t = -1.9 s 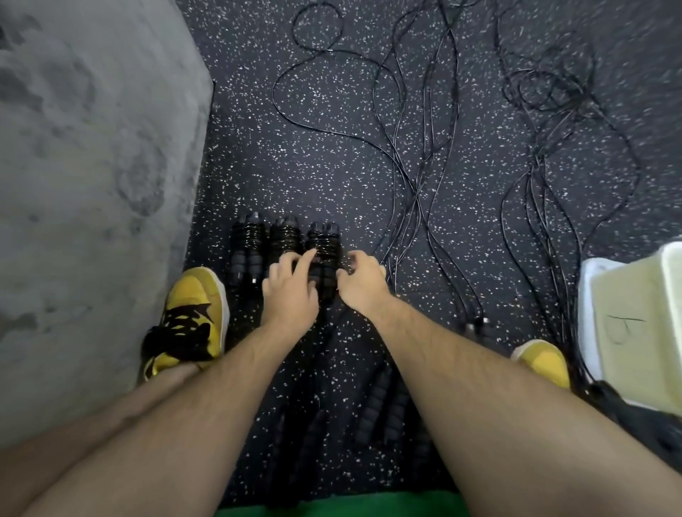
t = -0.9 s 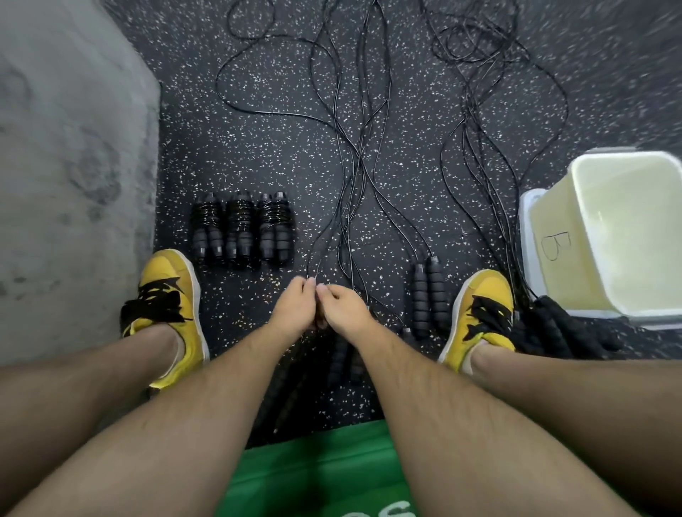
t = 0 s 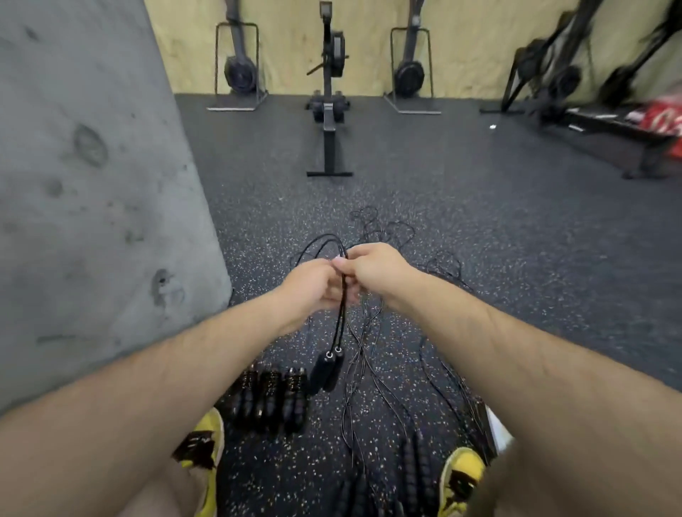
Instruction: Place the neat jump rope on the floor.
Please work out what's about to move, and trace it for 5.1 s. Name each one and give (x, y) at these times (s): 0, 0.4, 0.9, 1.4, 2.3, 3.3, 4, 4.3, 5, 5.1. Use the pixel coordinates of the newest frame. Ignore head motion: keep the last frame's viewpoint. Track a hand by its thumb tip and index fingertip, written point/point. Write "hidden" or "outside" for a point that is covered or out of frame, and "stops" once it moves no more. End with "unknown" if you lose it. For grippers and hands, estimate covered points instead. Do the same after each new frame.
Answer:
black jump rope with foam handles: (326, 370) (338, 373) (319, 325) (314, 339) (335, 293) (326, 253) (319, 250) (328, 237) stops
left hand: (335, 283)/(353, 280) (334, 226)/(347, 238) (339, 258)/(345, 264) (325, 219)/(331, 229) (334, 224)/(330, 238) (304, 205)/(305, 208) (320, 265)/(319, 228) (310, 253)/(301, 224) (336, 264)/(317, 216) (343, 272)/(336, 205)
right hand: (333, 262)/(341, 276) (332, 264)/(336, 270) (336, 224)/(351, 244) (316, 258)/(326, 268) (338, 251)/(335, 242) (308, 279)/(347, 233) (331, 269)/(335, 230) (337, 259)/(356, 219) (338, 253)/(353, 223) (339, 255)/(350, 224)

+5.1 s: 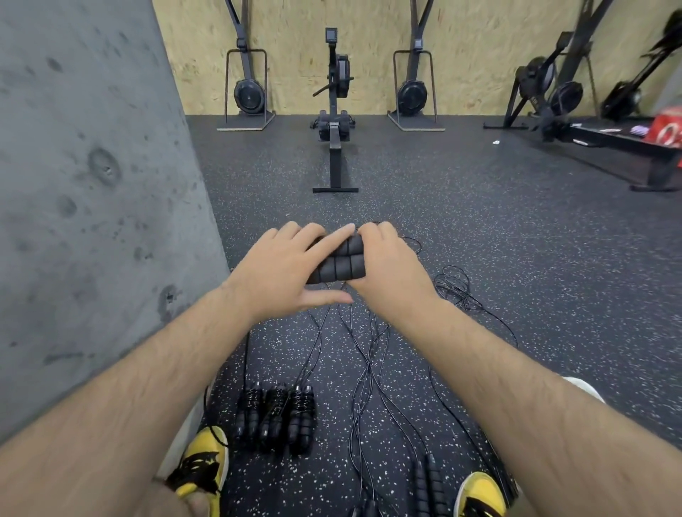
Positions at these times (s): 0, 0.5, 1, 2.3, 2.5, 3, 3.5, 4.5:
black jump rope with foam handles: (338, 259) (319, 232) (291, 231) (309, 276) (304, 279) (327, 271) (308, 237) (336, 273)
left hand: (351, 290)/(344, 224) (327, 254)/(303, 210) (295, 255)/(282, 199) (308, 296)/(303, 244) (306, 300)/(300, 251) (329, 298)/(329, 245) (313, 257)/(293, 221) (341, 299)/(336, 246)
right hand: (347, 273)/(358, 242) (313, 284)/(317, 261) (231, 303)/(225, 322) (339, 274)/(349, 274) (349, 267)/(345, 269) (376, 246)/(357, 241) (325, 266)/(314, 293) (364, 275)/(348, 263)

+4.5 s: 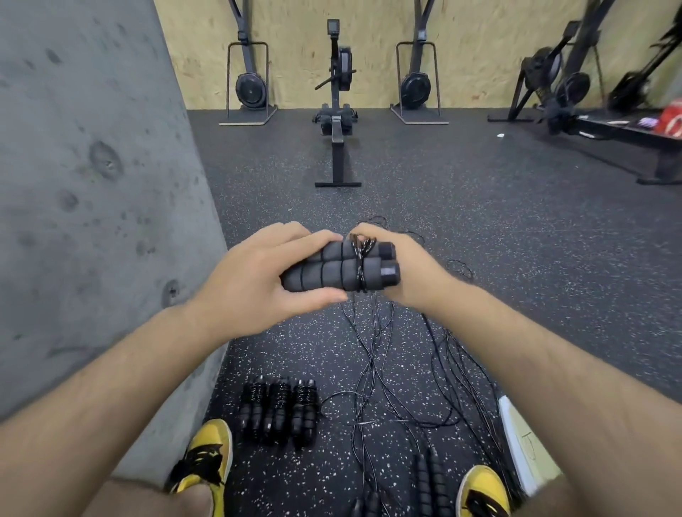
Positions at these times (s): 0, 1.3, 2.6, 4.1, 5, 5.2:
black jump rope with foam handles: (338, 267) (348, 277) (351, 302) (336, 296) (302, 242) (302, 254)
left hand: (342, 292)/(337, 239) (343, 301)/(347, 244) (347, 323)/(352, 268) (325, 322)/(338, 266) (287, 275)/(288, 220) (288, 283)/(293, 232)
right hand: (365, 268)/(350, 257) (360, 252)/(355, 257) (360, 235)/(359, 245) (349, 242)/(349, 252) (324, 282)/(335, 302) (330, 276)/(346, 284)

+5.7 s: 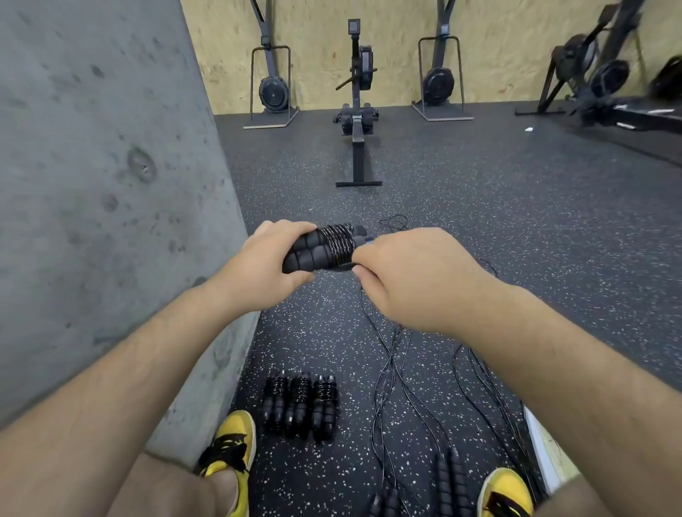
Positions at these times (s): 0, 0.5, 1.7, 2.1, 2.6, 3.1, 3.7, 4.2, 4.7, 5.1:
black jump rope with foam handles: (324, 248) (375, 297) (338, 267) (374, 289) (347, 229) (325, 202) (328, 196) (323, 187) (320, 175) (323, 180)
left hand: (316, 280)/(317, 230) (347, 331)/(367, 269) (328, 295)/(337, 248) (352, 324)/(356, 258) (339, 258)/(321, 208) (317, 223)/(319, 167) (316, 212)/(336, 171) (304, 201)/(321, 152) (308, 186)/(318, 136) (314, 189)/(323, 147)
right hand: (353, 259)/(367, 267) (378, 243)/(376, 252) (349, 256)/(358, 264) (372, 222)/(373, 226) (335, 267)/(325, 285) (319, 253)/(311, 226) (326, 243)/(299, 179) (355, 209)/(352, 171) (358, 212)/(351, 191) (355, 212)/(349, 196)

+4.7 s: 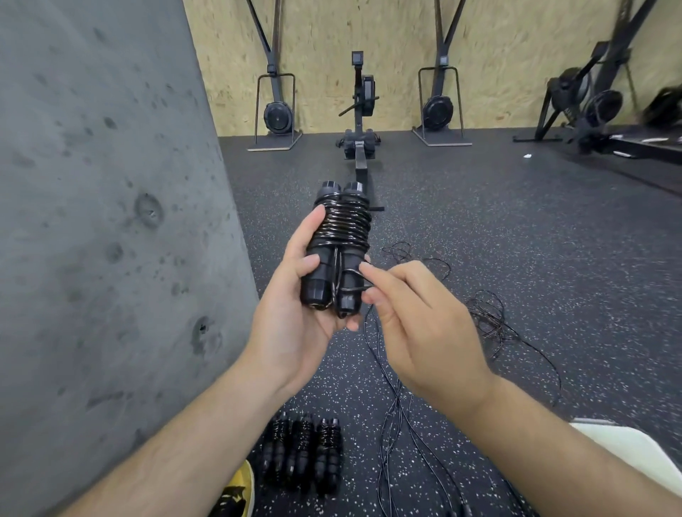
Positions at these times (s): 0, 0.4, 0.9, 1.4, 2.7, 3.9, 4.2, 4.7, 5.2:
black jump rope with foam handles: (338, 247) (339, 245) (333, 259) (335, 261) (344, 253) (351, 253) (342, 267) (294, 329) (280, 407)
left hand: (326, 259)/(336, 207) (328, 251)/(339, 209) (320, 270)/(331, 227) (321, 267)/(331, 225) (339, 272)/(350, 227) (352, 296)/(331, 245) (338, 304)/(331, 259) (283, 349)/(279, 319) (275, 429)/(267, 406)
right hand: (378, 287)/(370, 261) (373, 279)/(366, 260) (355, 285)/(359, 293) (358, 299)/(351, 293) (344, 296)/(348, 292) (355, 297)/(353, 253) (337, 296)/(355, 255) (305, 355)/(296, 314) (286, 420)/(282, 391)

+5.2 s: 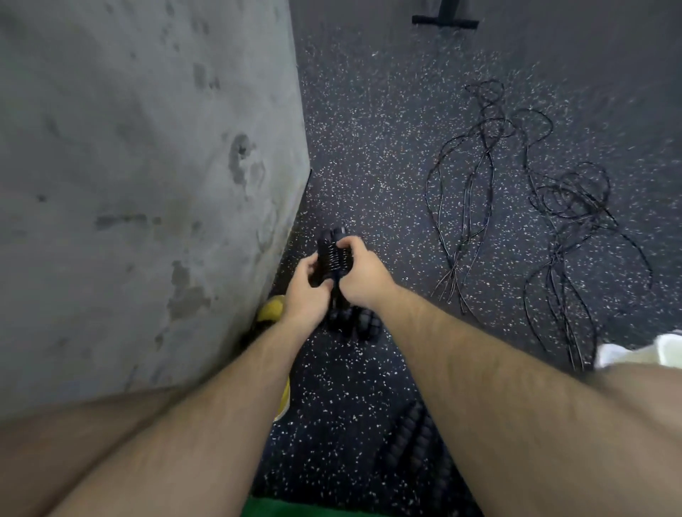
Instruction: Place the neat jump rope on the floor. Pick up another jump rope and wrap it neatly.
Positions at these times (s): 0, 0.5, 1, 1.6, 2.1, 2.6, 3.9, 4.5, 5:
black jump rope with foam handles: (334, 261) (329, 283) (325, 293) stops
black jump rope with foam handles: (410, 437) (410, 437) (410, 437) (432, 428) (429, 430) (434, 424) (423, 411) (479, 367) outside
left hand: (328, 283)/(319, 258) (328, 303)/(324, 281) (373, 303)/(373, 292) (436, 392)/(426, 385) (437, 399)/(431, 393) (432, 380)/(430, 386) (416, 341)/(425, 348) (475, 291)/(488, 304) (613, 199)/(639, 222)
right hand: (344, 277)/(339, 245) (339, 308)/(343, 278) (384, 317)/(380, 301) (449, 402)/(443, 394) (440, 404)/(436, 403) (444, 385)/(431, 381) (437, 353)/(427, 357) (480, 265)/(464, 274) (618, 170)/(587, 198)

